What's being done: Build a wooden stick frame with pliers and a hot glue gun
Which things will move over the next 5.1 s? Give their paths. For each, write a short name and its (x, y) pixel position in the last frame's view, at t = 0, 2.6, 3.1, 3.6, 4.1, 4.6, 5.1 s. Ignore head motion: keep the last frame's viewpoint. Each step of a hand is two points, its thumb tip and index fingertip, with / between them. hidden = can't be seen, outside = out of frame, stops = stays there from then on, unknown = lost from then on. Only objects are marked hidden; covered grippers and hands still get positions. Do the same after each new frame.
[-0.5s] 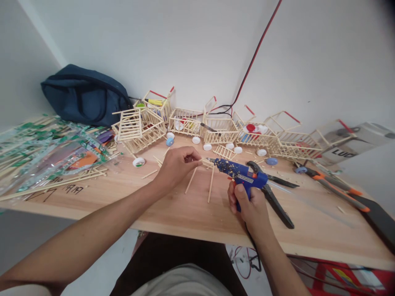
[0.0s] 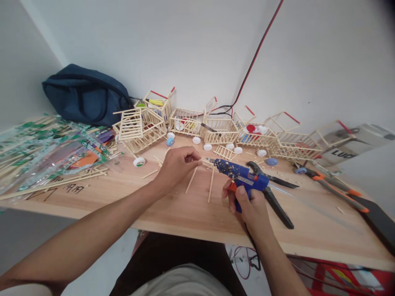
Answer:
blue hot glue gun: (244, 177) (329, 214) stops
U-shaped wooden stick frame: (201, 176) (201, 176) (201, 176) (202, 176) (200, 174) (207, 174) (210, 174)
short wooden stick: (206, 162) (206, 161) (209, 163) (220, 161) (215, 167) stops
left hand: (201, 162)/(199, 163) (209, 164)/(206, 163) (211, 166)/(207, 165) (197, 166)/(193, 168) (192, 168)/(192, 171) (205, 169)/(204, 168) (209, 169)/(206, 169)
right hand: (236, 185)/(228, 198) (322, 197)/(319, 192) (210, 171)/(210, 169) (219, 169)/(220, 171) (216, 171)/(218, 173) (222, 171)/(221, 171) (222, 171)/(221, 172)

